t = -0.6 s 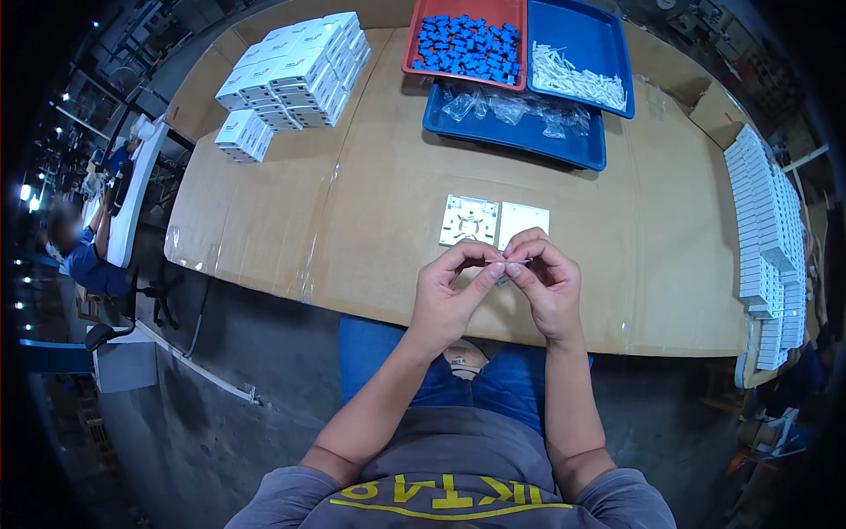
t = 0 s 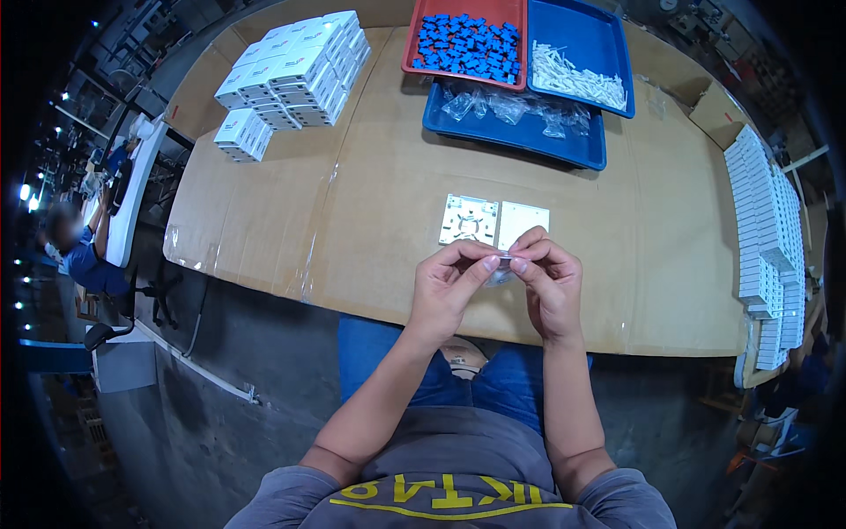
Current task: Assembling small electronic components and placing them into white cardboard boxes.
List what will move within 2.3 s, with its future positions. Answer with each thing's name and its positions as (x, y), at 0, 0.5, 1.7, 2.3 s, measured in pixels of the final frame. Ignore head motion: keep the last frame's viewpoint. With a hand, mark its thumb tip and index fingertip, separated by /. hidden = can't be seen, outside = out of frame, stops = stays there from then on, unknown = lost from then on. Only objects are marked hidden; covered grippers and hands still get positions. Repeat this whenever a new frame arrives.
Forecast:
small clear plastic bag of parts: (501, 270) (496, 263) (502, 251) (492, 255)
left hand: (490, 260)/(495, 254) (480, 248)/(489, 246) (480, 259)/(482, 253) (476, 259)/(472, 251)
right hand: (512, 265)/(514, 259) (514, 258)/(511, 252) (497, 260)/(498, 232) (494, 260)/(494, 240)

